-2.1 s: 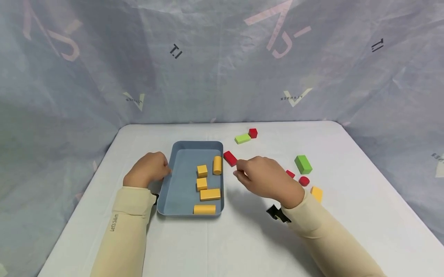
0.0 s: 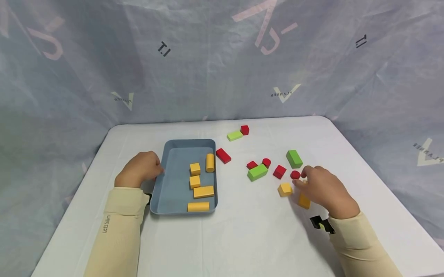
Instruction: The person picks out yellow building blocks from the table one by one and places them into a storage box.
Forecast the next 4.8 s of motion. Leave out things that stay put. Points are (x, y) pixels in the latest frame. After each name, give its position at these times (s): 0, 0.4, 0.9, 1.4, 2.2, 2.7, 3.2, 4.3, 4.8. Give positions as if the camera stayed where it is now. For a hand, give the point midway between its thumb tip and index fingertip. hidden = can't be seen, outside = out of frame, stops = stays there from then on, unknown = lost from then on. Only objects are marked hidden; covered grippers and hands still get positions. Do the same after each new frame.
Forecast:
long yellow rectangular block: (305, 199) (305, 198) (305, 198) (307, 193) (282, 176) (255, 166) (239, 164) (220, 166) (212, 166)
right hand: (299, 182) (303, 188) (304, 188) (304, 183) (281, 165) (252, 158) (236, 156) (215, 158) (207, 159)

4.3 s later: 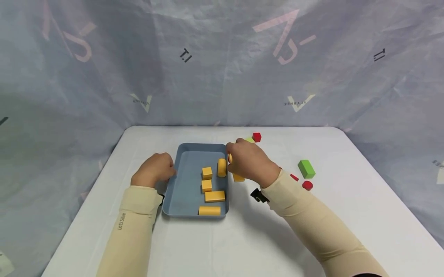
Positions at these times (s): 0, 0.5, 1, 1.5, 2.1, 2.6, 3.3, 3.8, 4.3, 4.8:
long yellow rectangular block: (236, 170) (228, 170) (222, 171) (220, 175) (216, 181) stops
right hand: (228, 162) (220, 163) (216, 162) (213, 160) (215, 159) (222, 161) (229, 164) (232, 168) (234, 175) (240, 180)

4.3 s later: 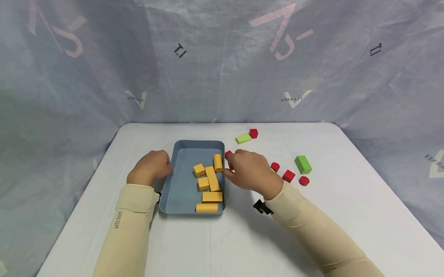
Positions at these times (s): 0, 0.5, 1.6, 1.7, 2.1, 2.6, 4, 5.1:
right hand: (231, 173) (237, 177) (253, 184) (255, 185) (262, 184) (269, 186) (296, 195) (287, 195)

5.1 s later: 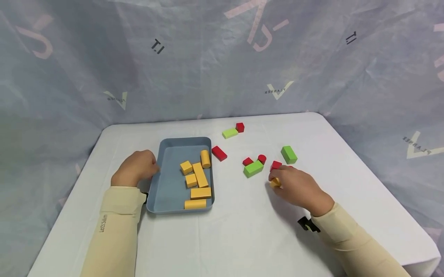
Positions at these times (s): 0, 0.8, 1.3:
small yellow cube: (276, 182) (261, 173) (244, 172)
right hand: (274, 186) (259, 178) (243, 176)

